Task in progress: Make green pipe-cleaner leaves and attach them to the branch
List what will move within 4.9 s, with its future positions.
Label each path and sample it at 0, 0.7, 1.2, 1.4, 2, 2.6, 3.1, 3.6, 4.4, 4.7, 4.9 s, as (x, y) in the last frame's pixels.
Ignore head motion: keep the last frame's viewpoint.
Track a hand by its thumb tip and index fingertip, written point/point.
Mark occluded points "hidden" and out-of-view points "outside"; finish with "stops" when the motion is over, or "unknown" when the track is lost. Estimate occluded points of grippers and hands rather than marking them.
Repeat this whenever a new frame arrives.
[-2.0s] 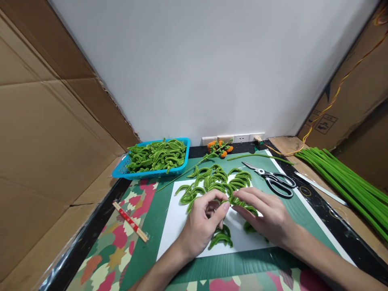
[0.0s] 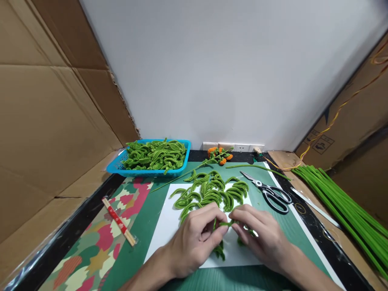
small twisted green pipe-cleaner leaf: (229, 224) (232, 221) (233, 231) (231, 234) (231, 218) (235, 226) (233, 209) (236, 204) (234, 211) stops
left hand: (226, 227)/(227, 230) (228, 225)/(228, 228) (232, 237)/(229, 238) (230, 241)/(228, 240) (225, 228)/(226, 229) (235, 231)/(231, 227) (226, 214)/(228, 222) (240, 207)/(229, 212) (236, 212)/(229, 223) (232, 213)/(228, 227) (230, 215)/(228, 230)
right hand: (238, 224)/(231, 224) (235, 218)/(240, 230) (241, 234)/(237, 237) (239, 231)/(235, 236) (231, 212)/(237, 226) (240, 223)/(239, 232) (232, 205)/(235, 218) (239, 204)/(238, 209) (240, 206)/(237, 215) (239, 210)/(240, 221) (239, 210)/(242, 227)

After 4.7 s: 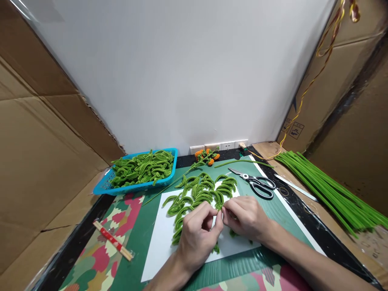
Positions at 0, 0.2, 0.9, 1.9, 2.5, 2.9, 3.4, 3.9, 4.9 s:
small twisted green pipe-cleaner leaf: (221, 210) (220, 209) (221, 209) (219, 205) (215, 205) (218, 198) (211, 197) (203, 194) (169, 229)
left hand: (219, 212)/(216, 226) (217, 213)/(217, 228) (219, 213)/(219, 221) (216, 208)/(218, 210) (214, 207)/(216, 209) (214, 207)/(221, 198) (211, 202)/(216, 196) (203, 193)/(206, 190) (165, 232)/(167, 231)
right hand: (225, 207)/(227, 218) (225, 208)/(230, 222) (226, 209)/(231, 221) (224, 206)/(226, 214) (256, 172)/(253, 159) (272, 164)/(268, 160) (264, 167)/(262, 172) (261, 174)/(253, 175) (258, 179)/(259, 180)

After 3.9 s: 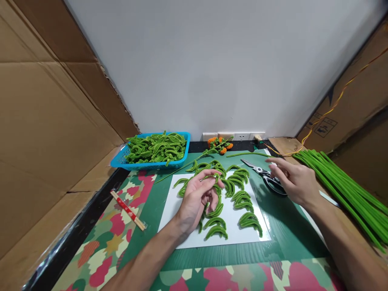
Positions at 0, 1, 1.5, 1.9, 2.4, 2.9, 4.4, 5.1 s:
small twisted green pipe-cleaner leaf: (217, 178) (178, 206) (176, 214) (178, 215) (180, 247) (180, 255) stops
long green pipe cleaner: (258, 154) (258, 154) (258, 154) (258, 154) (258, 154) (258, 154) (237, 166) (249, 160)
left hand: (217, 177)/(219, 175) (174, 208)/(175, 207) (173, 215)/(176, 215) (176, 214)/(177, 216) (175, 245)/(180, 250) (167, 218)/(173, 224) (195, 180)/(201, 171) (178, 171)/(187, 171)
right hand: (277, 167)/(268, 167) (270, 172)/(270, 173) (268, 178)/(267, 174) (269, 178)/(266, 174) (271, 178)/(267, 174) (271, 181)/(266, 172) (259, 169)/(251, 163) (253, 171)/(255, 172)

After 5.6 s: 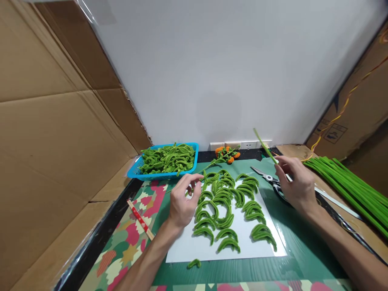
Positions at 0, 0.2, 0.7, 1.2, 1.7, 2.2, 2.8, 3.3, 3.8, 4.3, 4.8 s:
long green pipe cleaner: (270, 154) (254, 184) (240, 207) (268, 173) (263, 183) (254, 185) (243, 195) (250, 187) (287, 206) (292, 193) (289, 225)
short straight green pipe-cleaner piece: hidden hidden hidden hidden hidden (184, 183) (177, 196) (171, 207) stops
pile of curved green pipe-cleaner leaves: (227, 206) (227, 206) (228, 200) (227, 199) (229, 194) stops
left hand: (200, 183)/(205, 180) (228, 232)/(226, 192) (225, 227)/(231, 191) (207, 196)/(210, 181) (199, 191)/(201, 190) (187, 174)/(190, 179) (189, 184)/(189, 193) (226, 198)/(223, 211) (263, 215)/(270, 228) (306, 255)/(300, 259) (304, 260)/(311, 270)
right hand: (276, 167)/(272, 161) (258, 191)/(251, 175) (248, 214)/(252, 209) (265, 176)/(273, 191) (264, 183)/(268, 197) (257, 187)/(258, 194) (256, 197)/(250, 197) (258, 191)/(260, 203) (308, 223)/(281, 219) (306, 198)/(291, 205) (282, 199)/(276, 215)

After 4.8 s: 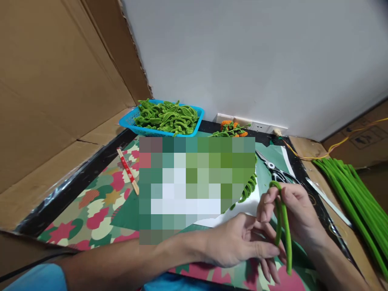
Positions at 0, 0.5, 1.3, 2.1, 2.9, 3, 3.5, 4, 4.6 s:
long green pipe cleaner: (282, 217) (275, 215) (274, 203) (274, 203) (272, 203) (272, 203) (272, 202) (272, 207) (271, 204)
left hand: (289, 255)/(286, 260) (278, 231)/(283, 244) (282, 229)/(275, 241) (281, 234)/(276, 247) (282, 243)/(277, 258) (280, 239)/(275, 252) (280, 241)/(274, 254) (280, 250)/(269, 257) (281, 248)/(269, 259)
right hand: (284, 189)/(269, 203) (277, 180)/(263, 192) (280, 164)/(269, 183) (278, 167)/(266, 173) (277, 169)/(269, 171) (280, 167)/(273, 171) (280, 165)/(269, 168) (278, 167)/(270, 168) (282, 163)/(267, 170)

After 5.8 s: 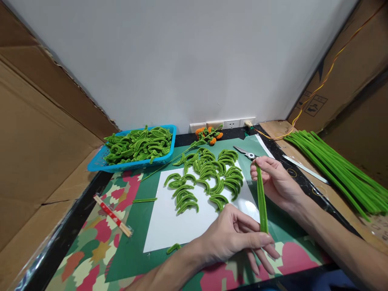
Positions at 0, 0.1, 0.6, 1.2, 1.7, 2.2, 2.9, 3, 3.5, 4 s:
long green pipe cleaner: (262, 200) (262, 201) (264, 200) (264, 201) (263, 199) (252, 205) (243, 207) (241, 207) (236, 198) (238, 202)
left hand: (275, 239)/(276, 255) (276, 240)/(278, 256) (274, 240)/(277, 255) (275, 239)/(272, 254) (274, 232)/(272, 244) (260, 208)/(269, 223) (251, 199)/(256, 211) (250, 199)/(252, 210) (244, 194)/(244, 209) (251, 199)/(244, 217)
right hand: (255, 161)/(254, 163) (253, 162)/(253, 163) (262, 158)/(253, 162) (258, 158)/(255, 162) (256, 159)/(252, 163) (246, 165)/(238, 169) (240, 188)/(229, 172) (240, 191)/(228, 170) (239, 186)/(229, 165) (239, 183)/(234, 176)

